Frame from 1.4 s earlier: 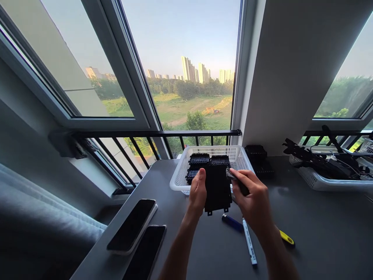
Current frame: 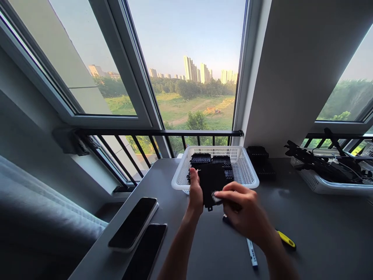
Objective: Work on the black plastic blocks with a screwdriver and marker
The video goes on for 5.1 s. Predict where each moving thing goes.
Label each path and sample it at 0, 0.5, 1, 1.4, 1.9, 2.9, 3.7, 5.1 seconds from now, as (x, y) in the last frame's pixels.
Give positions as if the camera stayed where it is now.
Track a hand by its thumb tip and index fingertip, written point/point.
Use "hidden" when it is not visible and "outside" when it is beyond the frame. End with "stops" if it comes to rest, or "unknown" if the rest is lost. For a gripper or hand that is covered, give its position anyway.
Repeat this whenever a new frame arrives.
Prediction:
black plastic block: (212, 185) (227, 205) (227, 206) (228, 202) (216, 184) (221, 171) (225, 187) (231, 195)
folded gray sandpaper: (221, 200) (228, 182) (230, 186) (238, 178) (213, 199) (244, 178) (244, 175) (249, 174)
left hand: (195, 166)/(213, 165) (218, 175)/(237, 182) (216, 173)/(237, 184) (217, 175)/(235, 180) (201, 166)/(217, 169) (216, 175)/(210, 166) (229, 182)/(224, 171) (235, 188)/(232, 176)
right hand: (227, 201)/(214, 196) (231, 185)/(220, 178) (231, 188)/(221, 181) (238, 181)/(232, 169) (222, 203)/(206, 203) (241, 170)/(244, 167) (241, 170)/(240, 171) (247, 169)/(249, 175)

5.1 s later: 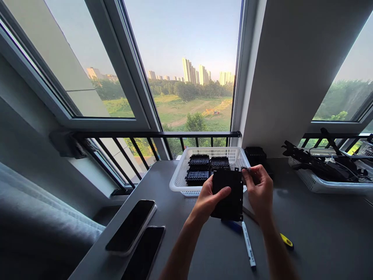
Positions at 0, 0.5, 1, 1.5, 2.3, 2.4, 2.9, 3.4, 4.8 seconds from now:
black plastic block: (228, 195) (227, 184) (220, 176) (213, 176) (208, 174) (208, 174) (210, 175) (211, 175) (208, 174)
folded gray sandpaper: (246, 174) (246, 192) (242, 191) (237, 187) hidden hidden hidden (224, 189) hidden
left hand: (231, 189)/(229, 177) (218, 186)/(218, 193) (205, 171)/(205, 163) (197, 170)/(216, 163) (195, 170)/(215, 170) (195, 170)/(215, 170) (197, 170)/(216, 170) (198, 169)/(217, 167) (193, 171)/(209, 167)
right hand: (243, 170)/(246, 175) (241, 170)/(239, 173) (235, 174)/(236, 171) (236, 174)/(232, 167) (218, 198)/(206, 200) (217, 199)/(205, 202) (221, 198)/(208, 200) (222, 188)/(216, 183) (218, 197)/(207, 195)

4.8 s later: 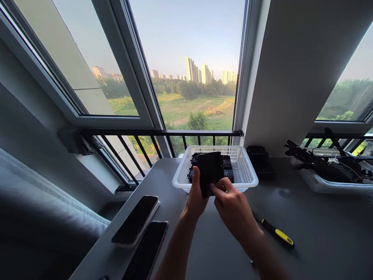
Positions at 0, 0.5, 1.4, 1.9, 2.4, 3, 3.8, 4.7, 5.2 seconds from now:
black plastic block: (210, 172) (224, 184) (202, 171) (221, 177) (221, 181) (221, 179) (227, 175) (227, 177) (224, 176)
folded gray sandpaper: hidden (234, 174) (211, 224) (216, 246) stops
white marker pen: (251, 256) (251, 256) (251, 256) (248, 233) (268, 205) (251, 177) (258, 181) (247, 181) (256, 190)
left hand: (195, 168)/(211, 165) (214, 173)/(230, 171) (190, 164)/(205, 160) (205, 168)/(217, 164) (204, 169)/(222, 165) (209, 172)/(211, 166) (221, 185)/(217, 173) (222, 186)/(217, 174) (219, 183)/(212, 171)
right hand: (219, 194)/(208, 192) (235, 179)/(228, 167) (221, 242)/(208, 239) (248, 240)/(247, 226) (270, 214)/(267, 195) (233, 177)/(240, 170) (244, 183)/(243, 186) (234, 186)/(236, 191) (240, 189)/(237, 187)

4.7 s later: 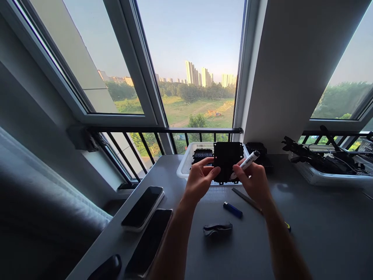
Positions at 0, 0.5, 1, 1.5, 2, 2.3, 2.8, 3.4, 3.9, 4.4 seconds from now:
black plastic block: (228, 162) (225, 160) (225, 161) (231, 166) (234, 168) (234, 167) (221, 158) (237, 185) (243, 180) (223, 149)
white marker pen: (245, 164) (253, 171) (250, 170) (261, 167) (255, 165) (260, 164) (261, 181) (253, 231) (256, 230) (256, 230)
left hand: (223, 168)/(218, 160) (220, 164)/(214, 158) (221, 165)/(216, 159) (227, 170)/(221, 162) (230, 172)/(227, 162) (228, 170)/(223, 161) (215, 160)/(210, 155) (230, 172)/(232, 171) (237, 175)/(233, 165) (217, 149)/(214, 150)
right hand: (234, 167)/(235, 173) (239, 169)/(236, 167) (237, 169)/(234, 166) (248, 164)/(246, 154) (245, 162)/(242, 153) (250, 162)/(249, 151) (258, 191)/(254, 177) (253, 232)/(248, 220) (255, 181)/(251, 183) (230, 148)/(231, 151)

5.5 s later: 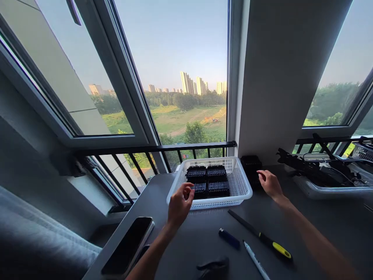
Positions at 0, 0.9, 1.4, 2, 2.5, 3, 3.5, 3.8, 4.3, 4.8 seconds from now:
black plastic block: (255, 177) (273, 189) (231, 232) (210, 217) (209, 218) (219, 229) (219, 232) stops
blue lighter: (229, 238) (229, 238) (229, 238) (230, 239) (223, 236) (222, 245) (221, 242) stops
left hand: (195, 190)/(194, 187) outside (217, 253)/(218, 234) (200, 221)/(201, 216) (199, 224)/(198, 215) (206, 232)/(213, 228) (217, 238)/(216, 233) (218, 238)/(217, 233) (217, 240)/(216, 236) (217, 240)/(216, 237)
right hand: (260, 175)/(255, 172) (273, 191)/(268, 191) (235, 242)/(227, 238) (229, 236)/(230, 228) (224, 236)/(224, 239) (220, 243)/(219, 241) (217, 243)/(218, 239) (218, 242)/(217, 237) (217, 243)/(217, 240) (218, 243)/(217, 242)

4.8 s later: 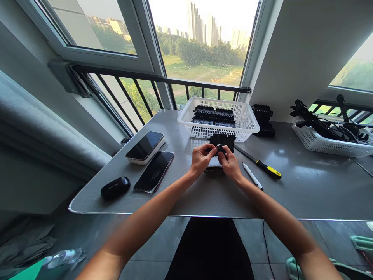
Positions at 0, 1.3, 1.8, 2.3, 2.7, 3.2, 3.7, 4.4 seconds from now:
black plastic block: (222, 143) (224, 142) (226, 143) (226, 142) (231, 145) (233, 147) (233, 148) (227, 144)
blue lighter: (220, 152) (244, 145) (244, 143) (222, 154) (222, 160) (223, 161) (224, 161) (233, 154)
left hand: (219, 149)/(217, 150) (214, 145)/(208, 134) (215, 148)/(213, 142) (216, 148)/(213, 141) (219, 151)/(217, 146) (219, 152)/(219, 148) (219, 153)/(220, 150) (217, 149)/(215, 144)
right hand: (218, 153)/(217, 154) (236, 141)/(234, 145) (241, 140)/(239, 142) (222, 148)/(215, 155) (223, 151)/(223, 160) (224, 153)/(223, 160) (225, 153)/(225, 159) (237, 146)/(236, 152)

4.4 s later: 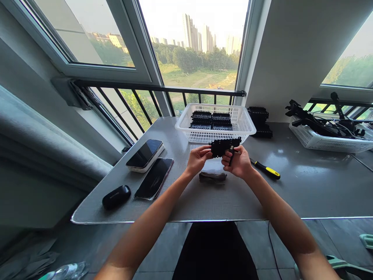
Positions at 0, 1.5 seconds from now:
black plastic block: (224, 147) (219, 139)
right hand: (234, 148)/(234, 155) (222, 151)/(230, 156)

